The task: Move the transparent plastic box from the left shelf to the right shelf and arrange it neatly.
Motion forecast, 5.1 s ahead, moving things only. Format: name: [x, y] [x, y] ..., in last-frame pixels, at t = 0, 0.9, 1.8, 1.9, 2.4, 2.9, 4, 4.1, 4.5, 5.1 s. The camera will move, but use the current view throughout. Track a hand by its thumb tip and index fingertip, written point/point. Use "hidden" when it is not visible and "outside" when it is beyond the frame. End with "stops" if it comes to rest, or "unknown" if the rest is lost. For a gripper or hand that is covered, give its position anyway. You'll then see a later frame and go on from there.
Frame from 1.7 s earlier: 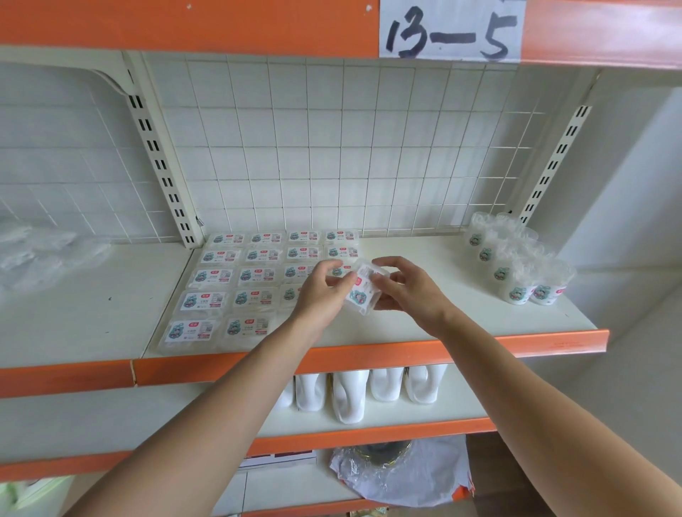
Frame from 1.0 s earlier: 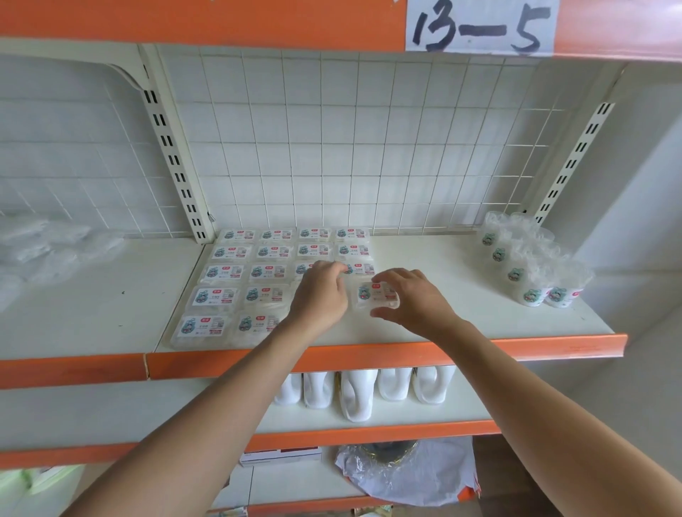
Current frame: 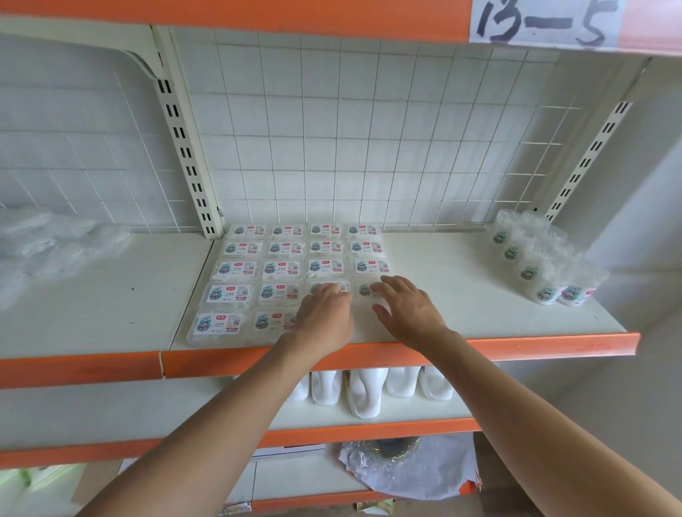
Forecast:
transparent plastic box with label: hidden hidden hidden hidden hidden [39, 276] [176, 272] [219, 276] [348, 302] [390, 310]
transparent plastic box with label: hidden hidden [111, 239] [111, 239] [111, 239] [125, 255] [248, 274] [286, 279] [407, 310] [426, 308]
left hand: [343, 305]/[344, 304] [275, 294]/[260, 258] [24, 302]/[13, 269] [17, 301]/[11, 269] [39, 287]/[53, 266] [46, 289]/[46, 284] [167, 291]/[173, 261] [208, 297]/[214, 264] [333, 323]/[337, 293] [373, 325]/[379, 298]
right hand: [375, 303]/[374, 282] [289, 310]/[299, 266] [70, 307]/[76, 260] [58, 303]/[67, 258] [76, 281]/[83, 243] [96, 272]/[109, 256] [233, 283]/[233, 255] [277, 290]/[274, 261] [421, 328]/[407, 300] [440, 322]/[434, 300]

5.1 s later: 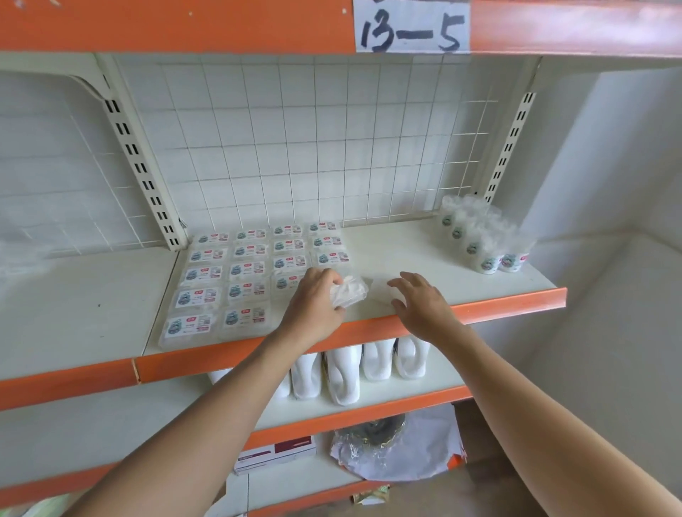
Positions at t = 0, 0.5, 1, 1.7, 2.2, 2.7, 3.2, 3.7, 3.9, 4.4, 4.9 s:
transparent plastic box with label: [348, 291] [334, 291] [319, 287] [315, 287] [305, 289] [299, 309] [290, 311] stops
transparent plastic box with label: [386, 290] hidden hidden [403, 296] [403, 296] [403, 296] [403, 296] [403, 296] [398, 294] [386, 287] [370, 282]
left hand: [335, 307]/[337, 282] [325, 301]/[328, 280] [301, 274]/[303, 283] [293, 264]/[291, 258] [287, 274]/[296, 271] [257, 297]/[271, 291] [268, 342]/[269, 329] [304, 334]/[300, 308] [337, 320]/[332, 294] [362, 308]/[366, 279] [350, 280]/[351, 265]
right hand: [396, 299]/[390, 280] [346, 305]/[344, 276] [335, 277]/[336, 273] [325, 275]/[325, 266] [309, 304]/[309, 265] [305, 328]/[308, 294] [295, 321]/[295, 297] [326, 314]/[326, 285] [369, 301]/[370, 272] [388, 296]/[386, 272] [383, 257]/[382, 278]

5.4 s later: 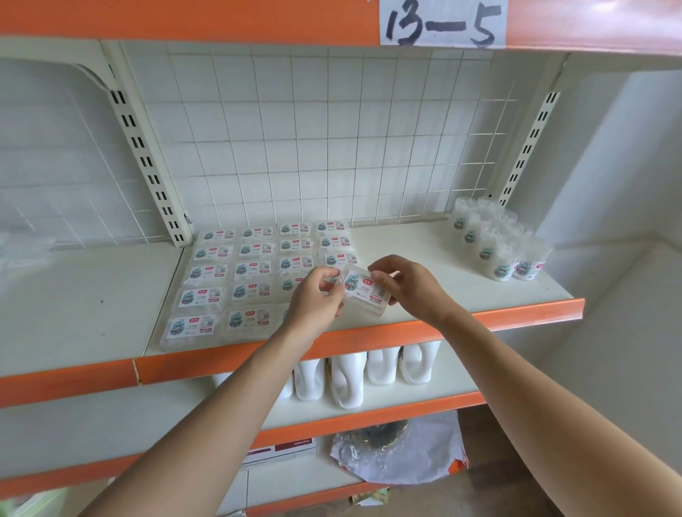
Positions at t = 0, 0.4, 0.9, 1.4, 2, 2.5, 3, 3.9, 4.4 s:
transparent plastic box with label: [364, 289] [356, 295] [353, 308] stops
left hand: [339, 282]/[339, 271] [337, 286]/[330, 276] [320, 322]/[320, 317] [322, 327]/[326, 309] [298, 313]/[285, 290] [278, 310]/[260, 284] [44, 338]/[33, 299] outside outside
right hand: [374, 273]/[370, 274] [357, 318]/[355, 282] [359, 324]/[354, 299] [357, 316]/[350, 303] [342, 308]/[335, 285] [315, 309]/[310, 275] [106, 335]/[111, 286] outside outside

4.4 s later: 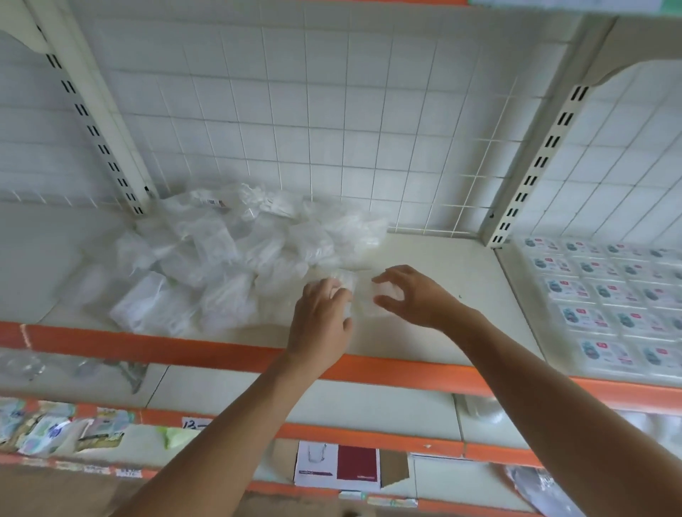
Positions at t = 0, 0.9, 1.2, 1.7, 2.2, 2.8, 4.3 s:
transparent plastic box with label: [341, 286] [422, 292] [538, 281] [633, 282] [620, 260] [598, 252] [552, 232]
transparent plastic box with label: [375, 292] [471, 292] [610, 301] [681, 301] hidden hidden hidden
left hand: [345, 319]/[346, 301] [408, 309]/[413, 285] [521, 305]/[528, 277] [623, 302]/[633, 257] [634, 262]/[613, 246] [589, 244]/[576, 239] [542, 232]/[535, 219]
right hand: [375, 299]/[373, 282] [472, 303]/[476, 277] [609, 312]/[609, 283] [678, 302]/[669, 281] [658, 258]/[645, 246] [635, 239]/[630, 252] [576, 243]/[565, 232]

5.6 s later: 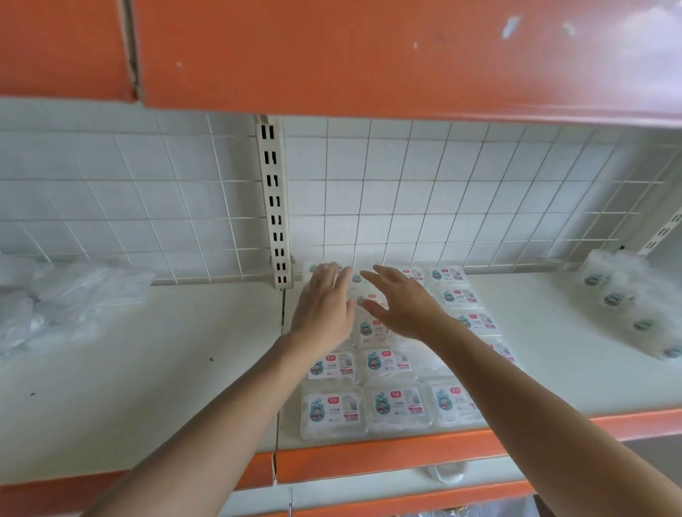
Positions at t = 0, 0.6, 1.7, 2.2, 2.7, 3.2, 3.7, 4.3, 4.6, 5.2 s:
transparent plastic box with label: hidden [424, 344] [382, 303] [372, 276] [367, 271] stops
left hand: [351, 294]/[347, 263] [385, 336]/[414, 300] [361, 290]/[361, 288] [335, 291]/[334, 266] [338, 293]/[335, 269] [336, 284]/[324, 258] [236, 305]/[212, 277] [65, 351]/[69, 318] [26, 322]/[32, 301] [16, 335]/[17, 299]
right hand: [363, 300]/[362, 268] [420, 363]/[414, 319] [388, 328]/[391, 277] [378, 290]/[378, 272] [376, 283]/[371, 266] [356, 282]/[358, 253] [254, 308]/[251, 263] [98, 340]/[101, 290] [109, 314]/[105, 271] [108, 298]/[89, 265]

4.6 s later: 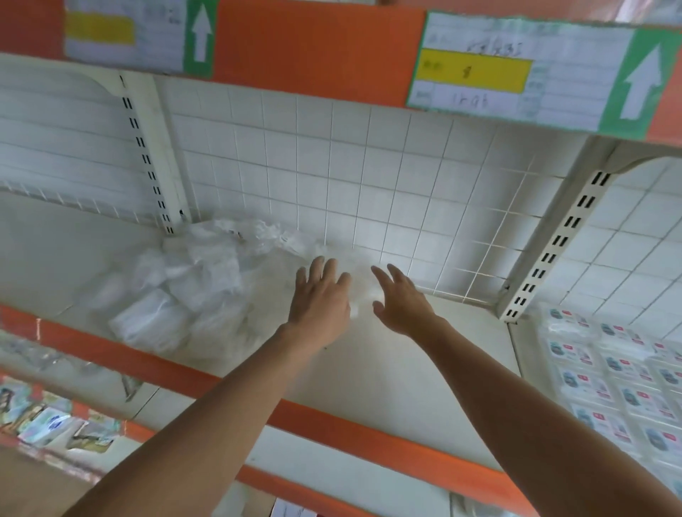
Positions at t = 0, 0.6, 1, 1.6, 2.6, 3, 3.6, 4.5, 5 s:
transparent plastic box with label: hidden [322, 275] [314, 274] [374, 291] [665, 389] outside [678, 396] [594, 358] [584, 350]
transparent plastic box with label: hidden [354, 273] [342, 270] [414, 291] outside hidden hidden outside outside
left hand: [344, 292]/[343, 277] [323, 299]/[324, 271] [315, 291]/[314, 265] [365, 308]/[370, 280] [640, 404]/[661, 368] outside/[681, 360] [666, 358]/[650, 372] [572, 373]/[579, 379] [571, 371]/[570, 340]
right hand: [376, 301]/[376, 265] [378, 288]/[364, 257] [330, 282]/[345, 262] [401, 302]/[422, 267] outside outside outside [601, 377]/[606, 356] [606, 372]/[591, 346]

